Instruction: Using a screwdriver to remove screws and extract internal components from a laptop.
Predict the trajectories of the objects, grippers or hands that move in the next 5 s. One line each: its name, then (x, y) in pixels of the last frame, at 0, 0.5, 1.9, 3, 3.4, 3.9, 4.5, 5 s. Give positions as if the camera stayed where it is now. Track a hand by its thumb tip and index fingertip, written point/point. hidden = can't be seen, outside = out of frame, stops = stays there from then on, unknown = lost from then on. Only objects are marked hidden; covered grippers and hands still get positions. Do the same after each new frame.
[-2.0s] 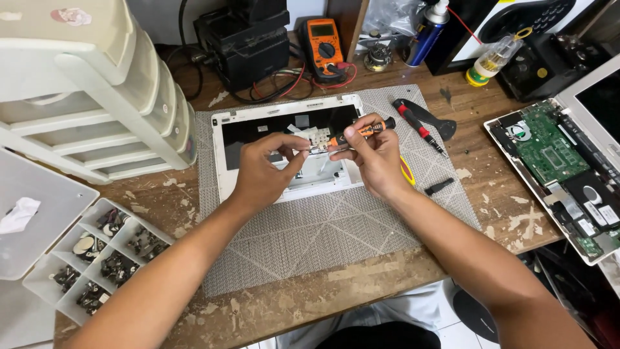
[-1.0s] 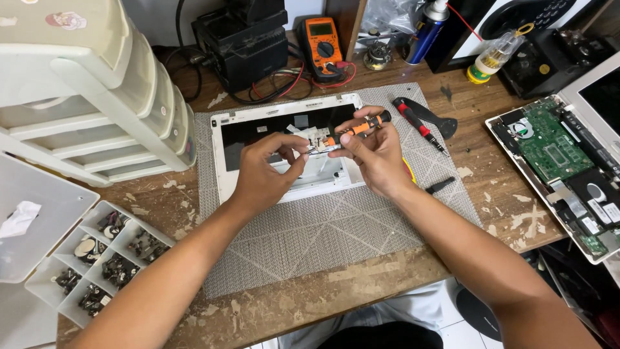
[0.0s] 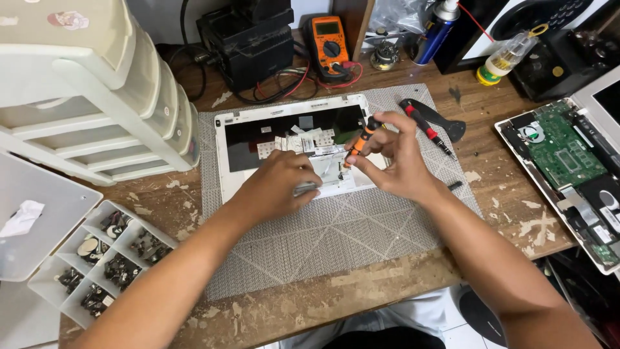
orange and black precision screwdriver: (359, 144) (371, 141) (350, 149) (348, 149) (346, 151) (340, 158) (342, 152) (342, 154)
left hand: (312, 196)/(318, 189) (315, 192)/(317, 185) (308, 177)/(308, 180) (307, 177)/(308, 180) (307, 178)/(309, 181) (307, 177)/(310, 180) (316, 182)/(318, 186) (314, 182)/(321, 185)
right hand: (351, 160)/(377, 115) (366, 153)/(389, 118) (344, 162)/(361, 127) (343, 161)/(359, 128) (343, 163)/(356, 132) (343, 167)/(345, 143) (338, 164)/(347, 132) (336, 168)/(350, 139)

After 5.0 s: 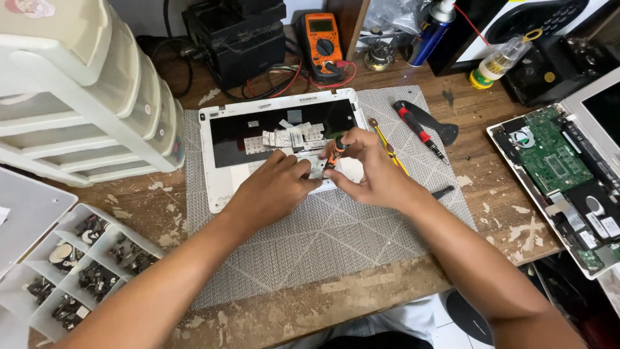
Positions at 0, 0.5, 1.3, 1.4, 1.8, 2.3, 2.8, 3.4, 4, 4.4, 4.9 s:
orange and black precision screwdriver: (334, 157) (333, 155) (337, 157) (331, 158) (335, 159) (332, 159) (334, 158) (335, 157) (330, 161) (327, 166) (347, 151)
right hand: (329, 172)/(343, 142) (328, 168)/(342, 137) (329, 169)/(345, 140) (323, 173)/(337, 143) (325, 167)/(346, 142) (329, 172)/(340, 144) (332, 174)/(345, 141) (330, 171)/(344, 138) (328, 176)/(335, 148) (325, 175)/(327, 147) (338, 166)/(360, 124)

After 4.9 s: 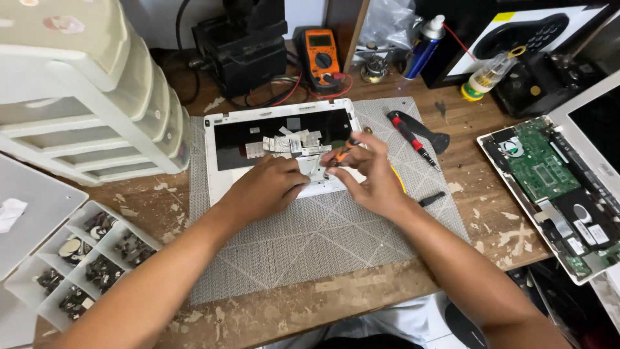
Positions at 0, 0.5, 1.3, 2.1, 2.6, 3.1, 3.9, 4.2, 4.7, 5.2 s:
orange and black precision screwdriver: (340, 156) (346, 153) (338, 159) (334, 161) (336, 157) (324, 160) (324, 166) (325, 164) (347, 144) (351, 147)
left hand: (300, 190)/(304, 189) (299, 190)/(310, 189) (299, 188)/(303, 189) (299, 188)/(305, 190) (300, 188)/(307, 191) (302, 191)/(305, 194) (299, 187)/(304, 188) (295, 189)/(302, 190) (302, 187)/(310, 184) (314, 187)/(317, 183)
right hand: (331, 170)/(352, 131) (336, 169)/(360, 129) (331, 175)/(348, 138) (325, 176)/(345, 143) (322, 169)/(351, 135) (315, 175)/(326, 141) (329, 178)/(330, 155) (326, 173)/(330, 149) (338, 163)/(368, 119) (343, 165)/(379, 110)

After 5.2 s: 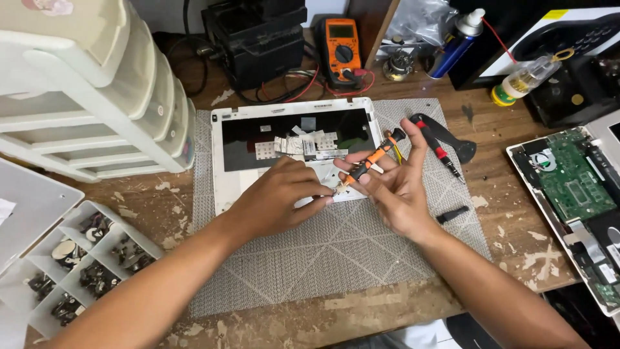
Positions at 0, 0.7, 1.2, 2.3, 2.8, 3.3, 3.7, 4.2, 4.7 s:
left hand: (329, 201)/(332, 197) (325, 189)/(327, 181) (329, 191)/(327, 191) (322, 176)/(328, 175) (320, 174)/(326, 180) (319, 182)/(329, 170) (323, 182)/(333, 174) (320, 181)/(328, 177) (319, 184)/(326, 182)
right hand: (362, 178)/(407, 120) (359, 178)/(396, 130) (354, 185)/(386, 142) (372, 166)/(407, 128) (370, 169)/(406, 135) (374, 166)/(407, 133) (374, 166)/(405, 133) (371, 171)/(407, 133) (371, 177)/(407, 145)

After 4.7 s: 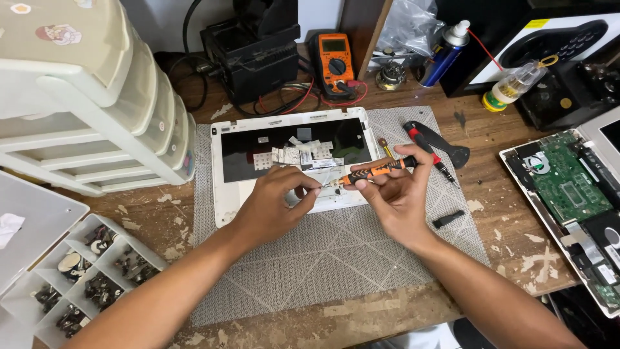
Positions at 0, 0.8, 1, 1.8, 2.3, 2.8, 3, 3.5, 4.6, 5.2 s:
orange and black precision screwdriver: (375, 172) (374, 174) (373, 176) (381, 183) (381, 182) (381, 184) (385, 183) (382, 183) (367, 189) (365, 189)
right hand: (364, 184)/(398, 153) (365, 186)/(397, 157) (362, 187)/(394, 159) (370, 195)/(405, 170) (372, 191)/(407, 167) (369, 197)/(404, 174) (373, 195)/(409, 172) (370, 196)/(404, 175) (352, 199)/(384, 182) (354, 196)/(385, 180)

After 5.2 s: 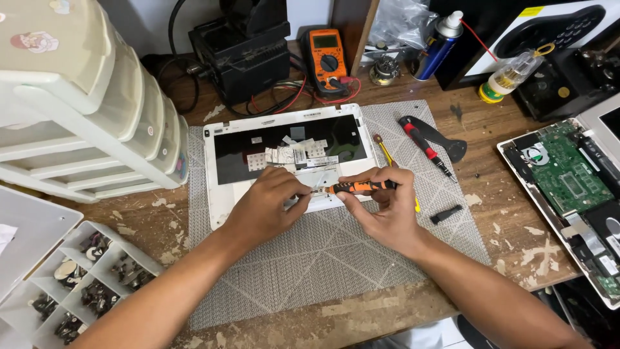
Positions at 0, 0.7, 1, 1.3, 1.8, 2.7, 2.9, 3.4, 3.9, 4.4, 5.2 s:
orange and black precision screwdriver: (359, 187) (365, 180) (369, 176) (373, 174) (365, 175) (286, 179) (284, 183) (288, 182) (281, 191) (284, 187) (282, 192)
left hand: (309, 196)/(311, 196) (306, 199)/(312, 180) (299, 202)/(304, 193) (298, 201)/(302, 196) (271, 189)/(277, 190) (262, 206)/(266, 202) (262, 206)/(265, 202) (262, 208)/(264, 206) (262, 209)/(264, 199) (265, 210)/(265, 202) (269, 208)/(270, 198)
right hand: (349, 194)/(378, 177) (349, 189)/(380, 166) (356, 186)/(387, 161) (362, 186)/(396, 157) (357, 190)/(391, 155) (290, 194)/(292, 155) (290, 196)/(290, 159) (297, 195)/(298, 163) (285, 203)/(284, 180) (283, 201)/(289, 173) (277, 207)/(286, 180)

